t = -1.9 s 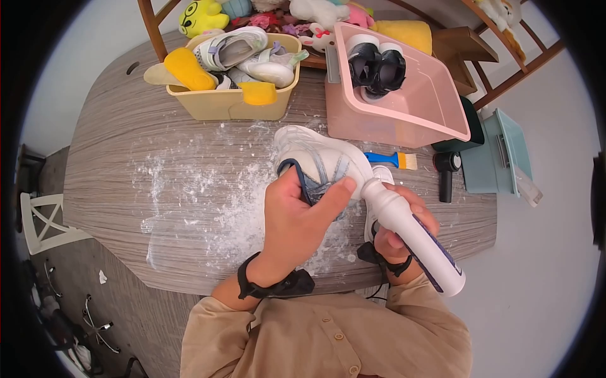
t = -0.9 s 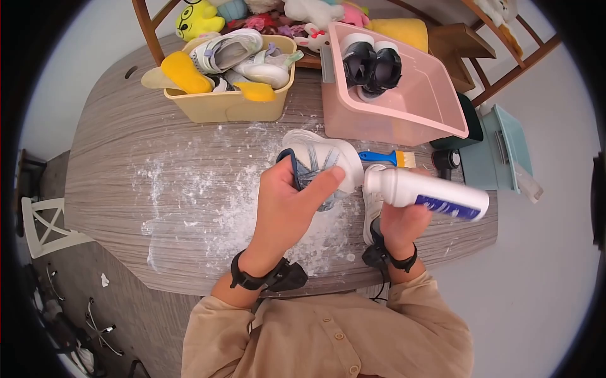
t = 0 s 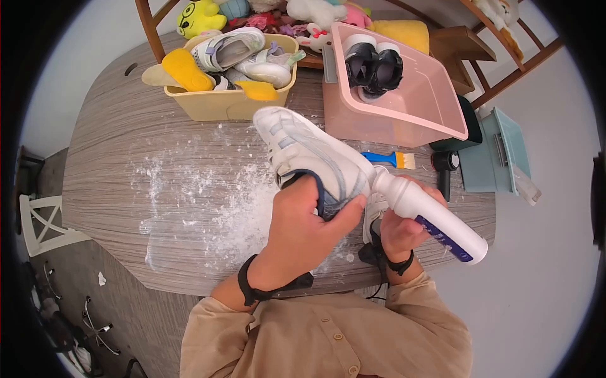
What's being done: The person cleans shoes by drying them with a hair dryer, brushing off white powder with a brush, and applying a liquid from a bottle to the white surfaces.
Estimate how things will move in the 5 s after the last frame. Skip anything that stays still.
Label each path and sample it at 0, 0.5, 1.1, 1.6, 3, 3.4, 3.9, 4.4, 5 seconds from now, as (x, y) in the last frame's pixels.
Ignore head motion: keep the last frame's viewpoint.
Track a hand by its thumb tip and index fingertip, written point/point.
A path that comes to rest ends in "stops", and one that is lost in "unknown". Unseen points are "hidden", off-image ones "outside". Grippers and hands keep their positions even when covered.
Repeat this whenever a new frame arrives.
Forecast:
white sneaker with blue stripes: (312, 159) (305, 148) (303, 149) (335, 132) (390, 166) (373, 158) (320, 124) (334, 133) (349, 145)
white bottle with blue label: (431, 217) (439, 198) (420, 182) (431, 175) (441, 150) (438, 160) (410, 193) (412, 192) (425, 191)
left hand: (357, 204)/(345, 190) (363, 214)/(348, 212) (350, 222)/(340, 220) (359, 183)/(345, 184) (398, 211)/(392, 195) (380, 182)/(372, 151) (335, 154)/(331, 137) (347, 167)/(346, 158) (359, 180)/(357, 166)
right hand: (410, 248)/(423, 184) (427, 220)/(423, 171) (399, 193)/(399, 172) (413, 183)/(408, 163) (451, 155)/(421, 131) (440, 167)/(413, 142) (374, 201)/(388, 166) (373, 191)/(388, 163) (391, 185)/(410, 156)

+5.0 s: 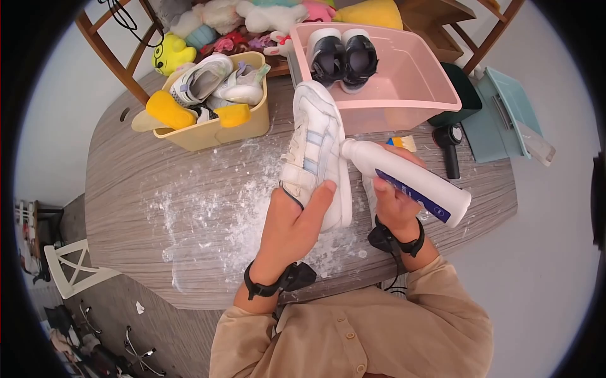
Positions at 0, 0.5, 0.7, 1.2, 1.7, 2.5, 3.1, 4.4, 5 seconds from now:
white sneaker with blue stripes: (316, 151) (331, 161) (337, 166) (344, 175) (349, 183) (327, 214) (296, 214) (300, 219) (298, 223)
white bottle with blue label: (408, 180) (426, 175) (434, 168) (442, 151) (439, 131) (392, 151) (385, 227) (398, 179) (390, 170)
left hand: (331, 184)/(331, 170) (341, 198)/(338, 168) (346, 202)/(341, 170) (349, 211)/(345, 179) (346, 222)/(344, 191) (307, 216)/(324, 204) (287, 222)/(294, 213) (304, 237)/(302, 224) (302, 242)/(300, 230)
right hand: (368, 182)/(385, 147) (390, 175)/(404, 141) (406, 170)/(414, 135) (419, 151)/(416, 131) (429, 130)/(405, 127) (393, 158)/(368, 139) (359, 246)/(359, 195) (378, 190)/(371, 183) (382, 178)/(363, 176)

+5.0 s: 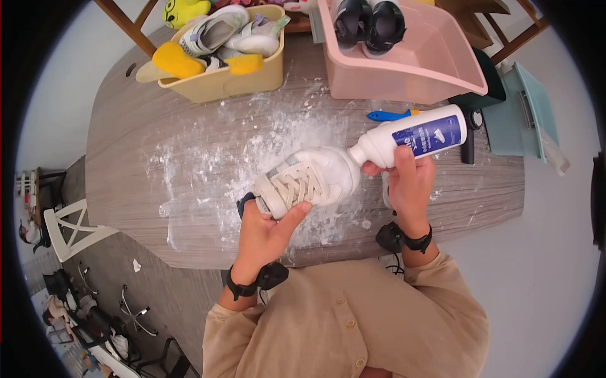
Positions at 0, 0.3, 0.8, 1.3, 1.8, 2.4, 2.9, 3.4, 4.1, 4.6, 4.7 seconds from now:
white sneaker with blue stripes: (305, 181) (300, 185) (295, 188) (289, 191) (286, 193) (291, 200) (289, 204) (297, 212) (302, 220) (313, 228) (312, 228)
white bottle with blue label: (411, 137) (403, 136) (399, 134) (394, 138) (392, 143) (389, 152) (384, 150) (380, 152) (376, 154) (364, 158) (364, 158)
left hand: (306, 203)/(306, 189) (306, 207)/(306, 191) (306, 212)/(305, 196) (300, 215)/(301, 199) (297, 220)/(297, 205) (303, 223)/(307, 209) (298, 227)/(306, 213) (301, 237)/(312, 221) (303, 248)/(319, 233) (308, 254)/(330, 241) (308, 255)/(330, 242)
right hand: (402, 144)/(380, 140) (397, 140)/(376, 141) (394, 140)/(372, 142) (388, 146)/(367, 149) (388, 149)/(363, 151) (382, 158)/(363, 161) (372, 161)/(358, 161) (368, 165)/(355, 168) (362, 169)/(352, 172) (352, 176)/(343, 172) (351, 177)/(342, 173)

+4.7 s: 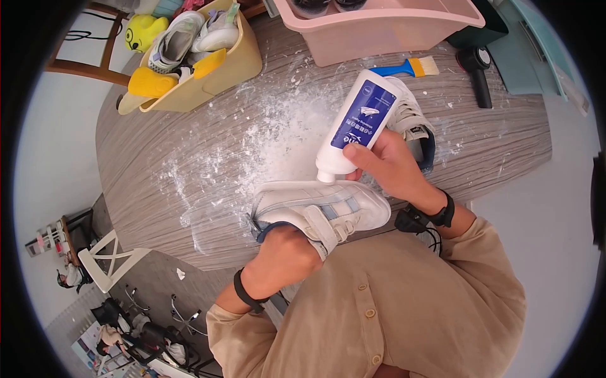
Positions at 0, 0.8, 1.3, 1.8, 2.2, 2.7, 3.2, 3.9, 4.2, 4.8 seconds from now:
white sneaker with blue stripes: (320, 212) (327, 213) (321, 214) (333, 227) (343, 236) (347, 242) (351, 230) (276, 171) (286, 161) (285, 151)
white bottle with blue label: (357, 125) (335, 122) (322, 120) (325, 124) (312, 130) (269, 146) (248, 166) (409, 93) (419, 92) (467, 61)
left hand: (321, 241)/(341, 224) (324, 243)/(357, 225) (325, 245)/(349, 229) (323, 260)/(353, 243) (334, 270)/(357, 260) (329, 285)/(322, 277) (332, 268)/(346, 255) (276, 175)/(284, 161) (275, 150)/(288, 134) (286, 145)/(289, 127)
right hand: (345, 150)/(337, 147) (325, 150)/(315, 148) (312, 145)/(303, 149) (313, 152)/(305, 156) (303, 158)/(299, 165) (275, 167)/(286, 174) (259, 189)/(279, 189) (411, 100)/(388, 55) (439, 104)/(428, 84) (469, 67)/(482, 47)

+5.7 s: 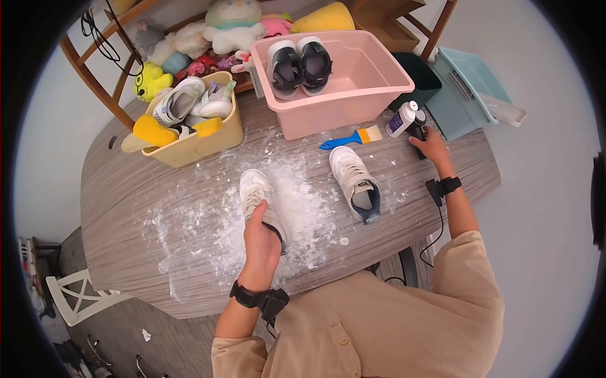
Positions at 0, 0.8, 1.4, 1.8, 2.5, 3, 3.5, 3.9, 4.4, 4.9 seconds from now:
white sneaker with blue stripes: (259, 202) (278, 206) (257, 196) (251, 185) (239, 195) (262, 208) (262, 210) (264, 207) stops
black and red hair dryer: (418, 129) (379, 174) (313, 161) (305, 153) (294, 193) (315, 210) (319, 220) (326, 220) (326, 219) (325, 215)
left hand: (262, 202)/(264, 190) (257, 200)/(275, 190) (259, 199)/(261, 188) (258, 188)/(254, 177) (245, 193)/(242, 185) (267, 209)/(267, 201) (277, 216)/(270, 205) (278, 215)/(273, 204) stops
right hand: (412, 138)/(424, 127) (397, 189)/(378, 185) (335, 163)/(309, 184) (324, 148)/(303, 172) (301, 193)/(300, 205) (320, 209)/(322, 224) (323, 224)/(324, 232) (331, 226)/(327, 233) (329, 222)/(331, 231) (329, 214)/(329, 228)

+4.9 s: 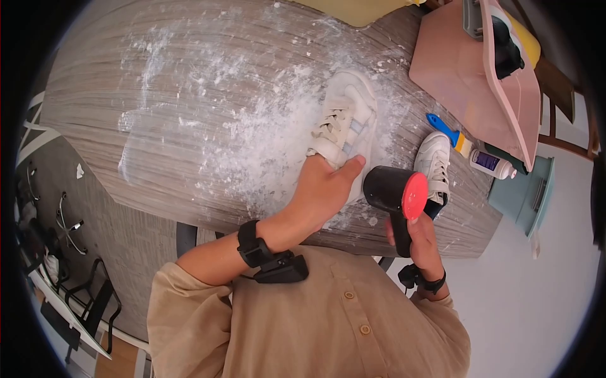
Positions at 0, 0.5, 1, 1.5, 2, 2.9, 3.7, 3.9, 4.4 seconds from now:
white sneaker with blue stripes: (345, 130) (347, 131) (345, 129) (344, 130) (344, 131) (343, 131) (341, 143) (341, 142) (346, 139)
black and red hair dryer: (395, 198) (398, 192) (396, 196) (395, 184) (395, 183) (401, 163) (396, 175) (394, 177) (404, 167)
left hand: (360, 160)/(355, 136) (360, 160)/(360, 145) (359, 159)/(358, 145) (360, 159)/(359, 141) (358, 157)/(361, 142) (358, 158)/(358, 138) (351, 168)/(353, 135) stops
right hand: (413, 212)/(391, 216) (413, 208)/(393, 216) (408, 214)/(393, 209) (409, 202)/(392, 198) (406, 203)/(390, 197) (410, 184)/(395, 177) (403, 195)/(385, 188) (399, 198)/(382, 188) (411, 189)/(388, 178)

